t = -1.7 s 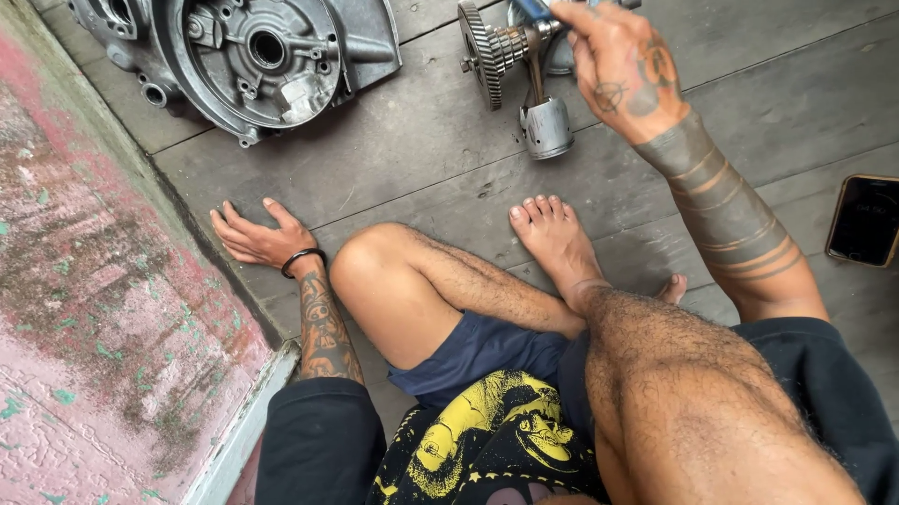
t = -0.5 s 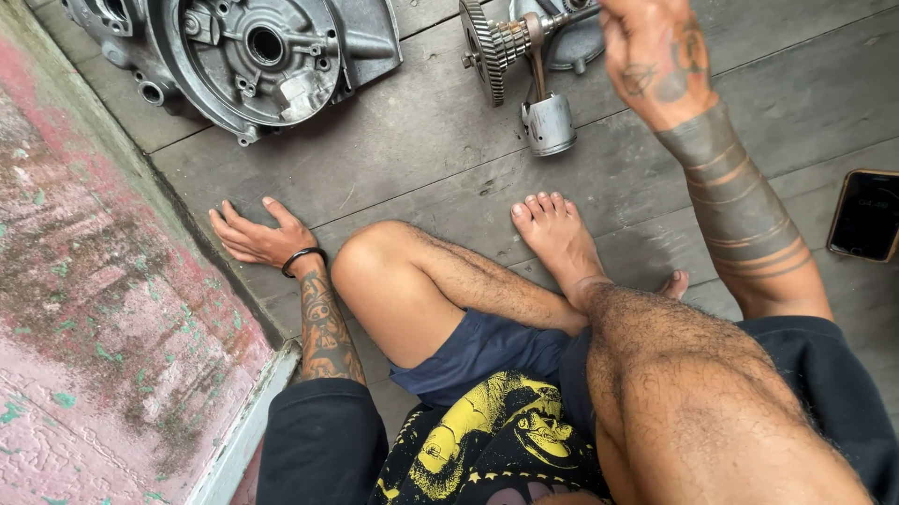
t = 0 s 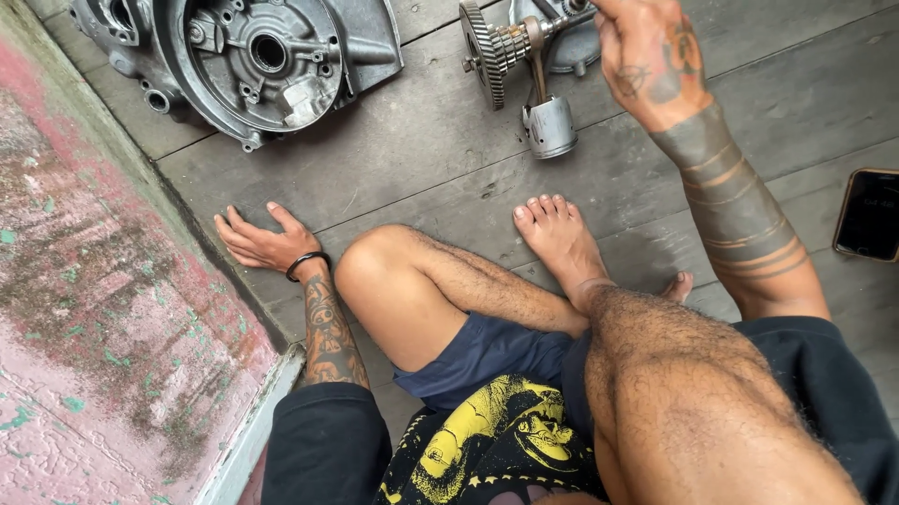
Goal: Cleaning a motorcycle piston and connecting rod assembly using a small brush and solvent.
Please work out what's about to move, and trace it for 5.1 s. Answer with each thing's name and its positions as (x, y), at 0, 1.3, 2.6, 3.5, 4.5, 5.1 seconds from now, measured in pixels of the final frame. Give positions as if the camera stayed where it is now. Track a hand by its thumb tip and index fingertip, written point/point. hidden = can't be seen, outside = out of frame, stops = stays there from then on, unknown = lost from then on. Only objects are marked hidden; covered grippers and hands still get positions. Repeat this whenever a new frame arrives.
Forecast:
small blue brush: hidden (528, 11) (543, 26) (598, 33) (649, 138) (649, 138)
crankshaft assembly with gear, connecting rod and piston: (520, 62) (520, 62) (520, 62) (480, 45) (497, 65) (487, 54)
left hand: (273, 205)/(233, 204) (273, 204)/(232, 203) (370, 130)/(354, 106) (446, 48)/(425, 15) (471, 56)/(421, 12) (461, 32)/outside
right hand: (599, 28)/outside (575, 19)/(549, 4) (607, 64)/(584, 28) (586, 47)/(575, 14) (551, 89)/(552, 41) (498, 160)/(526, 78)

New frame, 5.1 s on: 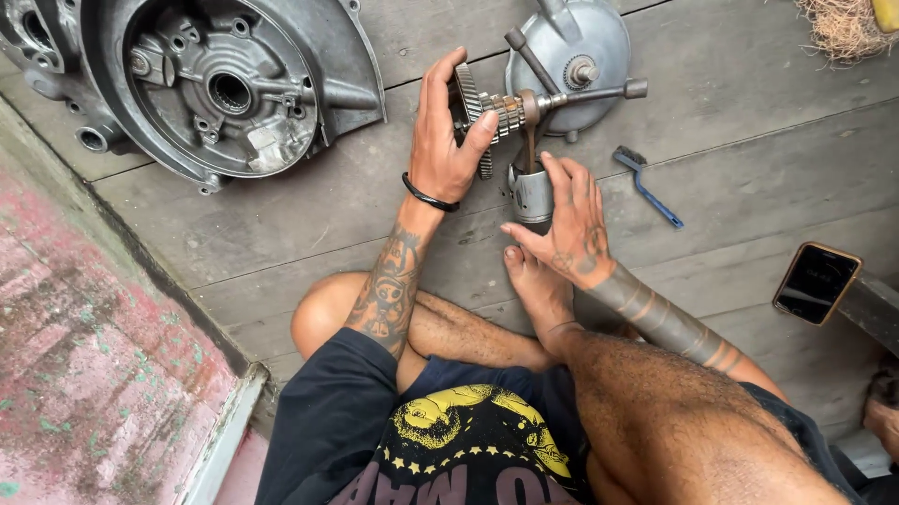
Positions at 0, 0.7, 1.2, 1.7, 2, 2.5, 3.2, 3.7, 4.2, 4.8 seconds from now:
small blue brush: (648, 191) (648, 191) (648, 191) (647, 172) (580, 172) (634, 134) (621, 101) (601, 107) (586, 110) (587, 131)
crankshaft assembly with gear, connecting rod and piston: (511, 126) (508, 128) (507, 138) (521, 171) (530, 162) (530, 162) (517, 150) (522, 148) (520, 150) (519, 155)
left hand: (493, 118)/(461, 55) (492, 120)/(462, 60) (494, 117)/(465, 59) (484, 160)/(435, 98) (491, 217)/(463, 172) (487, 197)/(454, 144) (500, 160)/(474, 111) (500, 154)/(478, 109) (498, 154)/(478, 114) (449, 140)/(466, 109)
right hand: (506, 226)/(547, 154) (509, 222)/(540, 157) (535, 233)/(585, 166) (646, 227)/(649, 216) (597, 234)/(596, 230) (637, 188)/(648, 183) (635, 146)/(642, 142) (622, 161)/(621, 152) (594, 177)/(591, 160) (595, 192)/(591, 176)

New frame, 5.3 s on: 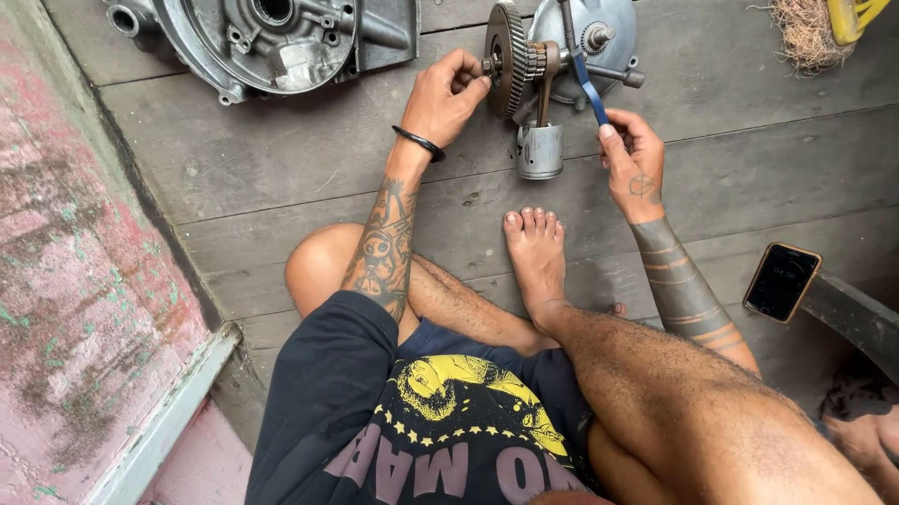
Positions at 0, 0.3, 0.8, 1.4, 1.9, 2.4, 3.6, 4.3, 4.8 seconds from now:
small blue brush: (591, 94) (590, 102) (593, 93) (584, 101) (578, 113) (580, 103) (595, 84) (591, 87) (579, 88)
crankshaft assembly with gear, connecting rod and piston: (532, 77) (538, 76) (530, 67) (531, 65) (533, 62) (534, 60) (539, 51) stops
left hand: (483, 84)/(479, 88) (469, 71)/(472, 72) (477, 62)/(476, 49) (480, 56)/(482, 46) (481, 55)/(483, 46) (483, 51)/(483, 51) (486, 31)/(473, 61) (484, 40)/(483, 49) (481, 42)/(479, 50)
right hand: (603, 134)/(600, 118) (600, 141)/(598, 126) (597, 130)/(593, 125) (586, 131)/(580, 135) (587, 141)/(580, 144) (591, 139)/(585, 138) (600, 128)/(592, 127) (599, 134)/(596, 120) (588, 142)/(593, 101)

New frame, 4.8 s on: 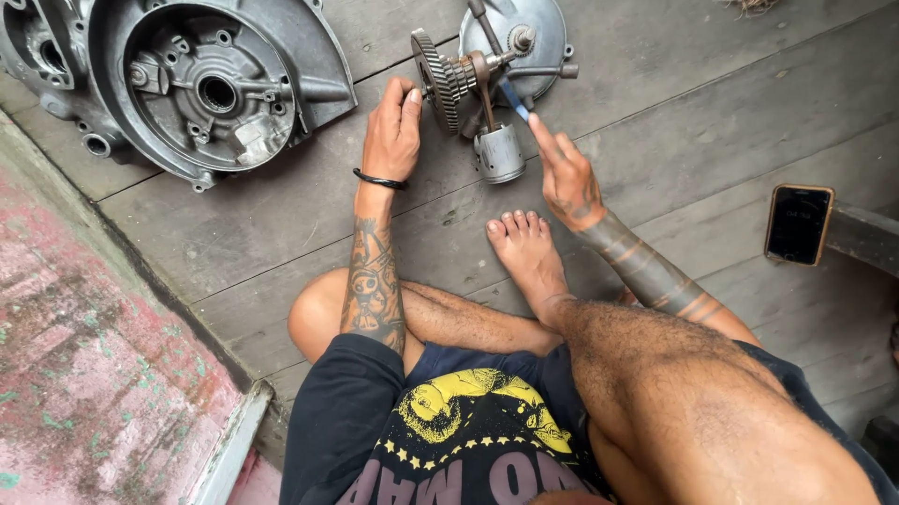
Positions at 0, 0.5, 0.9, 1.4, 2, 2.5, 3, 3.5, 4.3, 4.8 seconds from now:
small blue brush: (518, 107) (517, 107) (516, 99) (516, 92) (504, 48) (502, 55) (500, 76) (516, 92) (509, 103) (511, 90)
right hand: (544, 151)/(533, 115) (527, 181)/(518, 156) (545, 142)/(533, 105) (546, 140)/(528, 106) (533, 106)/(515, 67) (528, 109)/(511, 69) (530, 123)/(510, 87) (544, 134)/(526, 101) (544, 149)/(525, 115) (539, 137)/(524, 103)

